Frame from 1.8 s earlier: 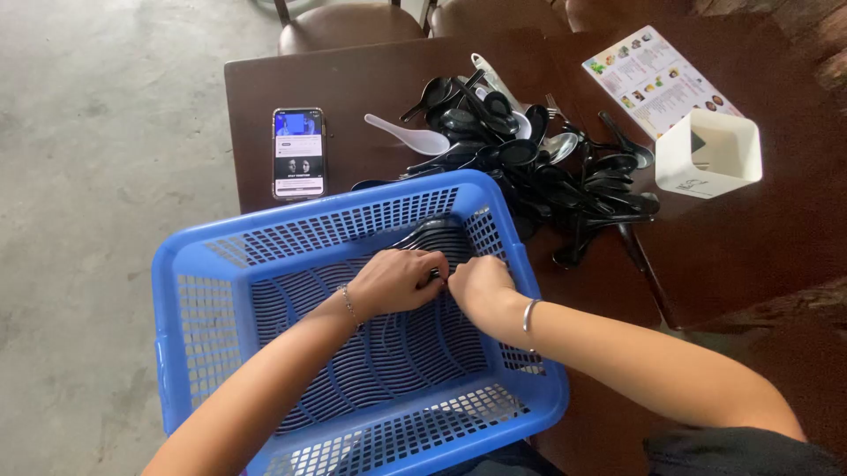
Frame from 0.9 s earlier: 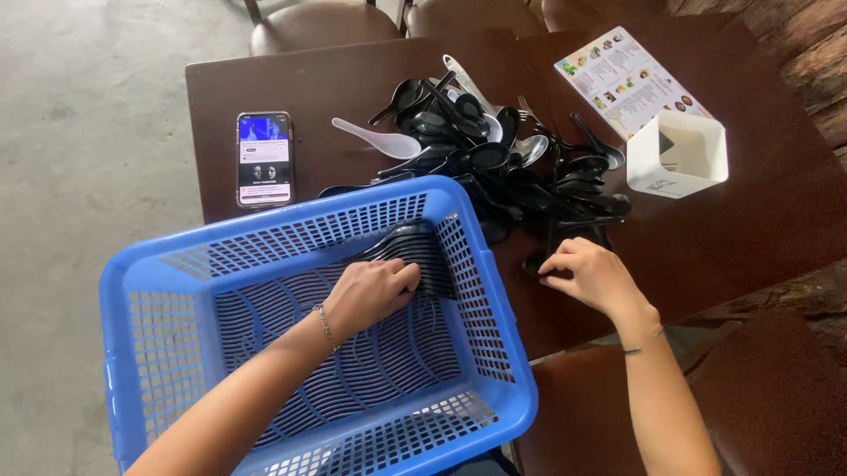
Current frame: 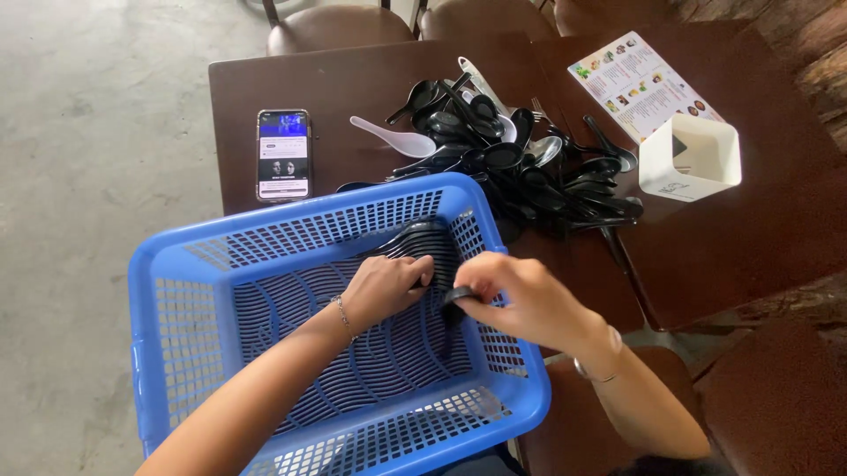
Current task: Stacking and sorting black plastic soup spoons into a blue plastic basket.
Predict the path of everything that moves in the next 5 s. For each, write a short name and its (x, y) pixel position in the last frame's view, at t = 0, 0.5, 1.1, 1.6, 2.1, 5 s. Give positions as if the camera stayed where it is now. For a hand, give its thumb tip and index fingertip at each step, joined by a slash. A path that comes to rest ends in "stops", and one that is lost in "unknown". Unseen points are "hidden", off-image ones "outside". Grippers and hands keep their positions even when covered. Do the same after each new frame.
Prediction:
black plastic soup spoon: hidden hidden hidden (525, 168) (442, 334) hidden
right hand: (459, 306)/(464, 279) (467, 313)/(467, 314) (441, 224)/(459, 230) (519, 168)/(524, 163) (465, 323)/(471, 316) unknown

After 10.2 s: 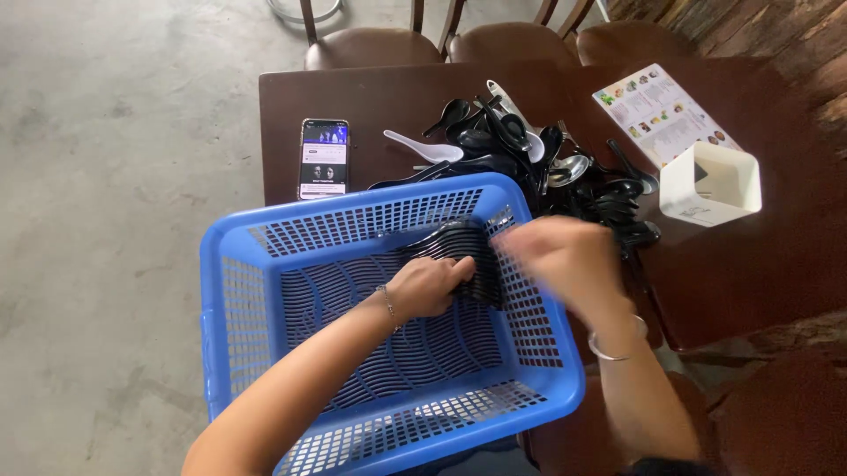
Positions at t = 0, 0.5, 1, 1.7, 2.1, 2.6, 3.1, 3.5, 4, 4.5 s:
stack of black soup spoons: (462, 259) (456, 269) (463, 273) (460, 269) (450, 255) (443, 247) stops
black plastic soup spoon: (593, 271) (589, 280) (480, 330) (438, 338) hidden hidden hidden hidden hidden hidden
black plastic soup spoon: hidden hidden hidden (568, 249) (568, 249) (584, 231) (581, 241) (473, 287) (457, 347) hidden
left hand: (450, 299)/(468, 268) (449, 301)/(461, 279) (458, 311)/(464, 287) (454, 331)/(466, 291) (458, 285)/(465, 273) (456, 281)/(460, 276) (459, 287)/(456, 283) (454, 293)/(458, 282) (466, 288)/(458, 280) (460, 289)/(460, 278)
right hand: (504, 250)/(509, 247) (587, 298)/(598, 287) (512, 370)/(520, 368) (486, 336)/(488, 342) (480, 320)/(493, 321) (568, 233)/(579, 228) (553, 265)/(552, 262) (473, 305)/(461, 269) (468, 341)/(453, 330) (486, 312)/(489, 315)

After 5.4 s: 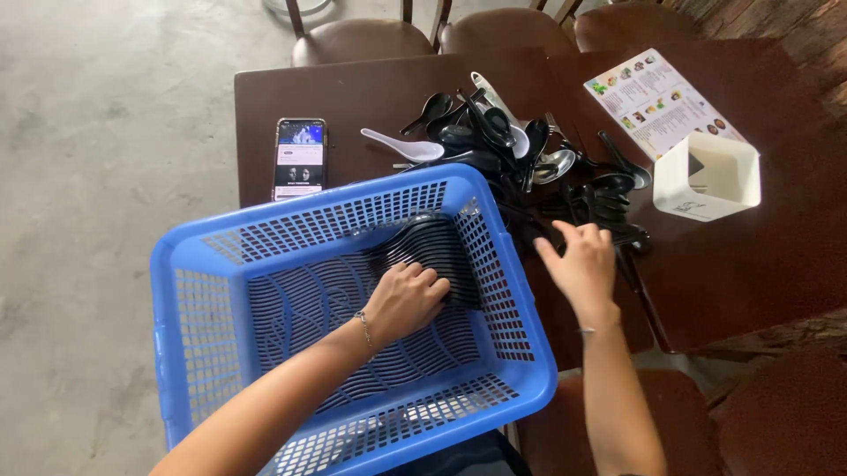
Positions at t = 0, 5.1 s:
left hand: (442, 304)/(437, 292) (364, 359)/(358, 338)
right hand: (540, 237)/(553, 223) (453, 284)/(440, 274)

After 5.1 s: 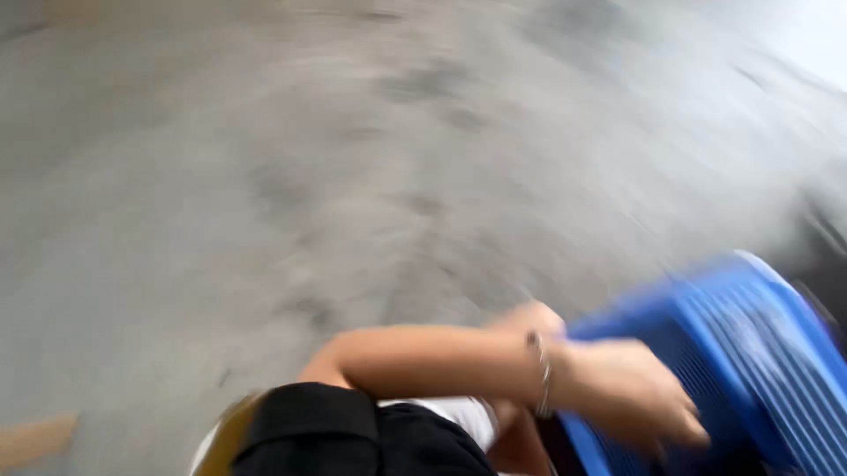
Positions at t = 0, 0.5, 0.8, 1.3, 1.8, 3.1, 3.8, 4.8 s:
stack of black soup spoons: hidden (703, 453) (701, 461) (705, 463) outside (709, 462) stops
left hand: (659, 450)/(672, 440) outside (658, 474)/outside outside outside outside outside outside

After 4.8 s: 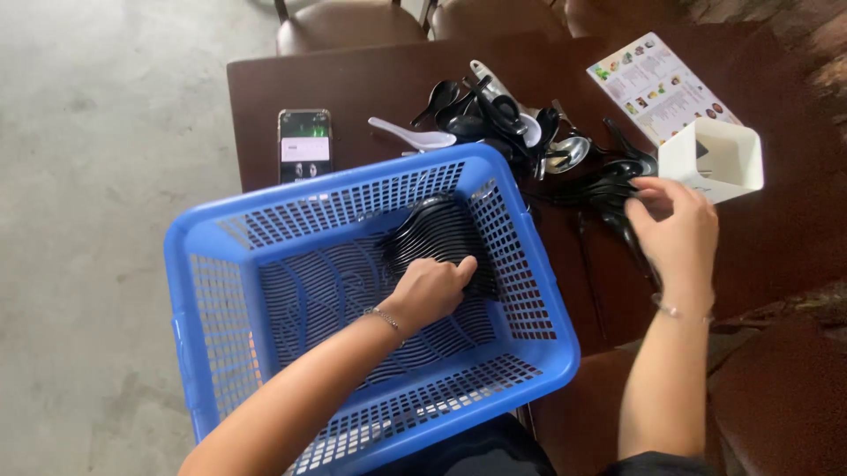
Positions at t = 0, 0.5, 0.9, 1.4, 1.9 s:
black plastic soup spoon: (643, 222) (648, 220) (498, 334) hidden hidden
right hand: (626, 208)/(632, 188) (641, 224)/(651, 205) (532, 329)/(527, 315) (485, 291)/(488, 297) (592, 177)/(596, 165)

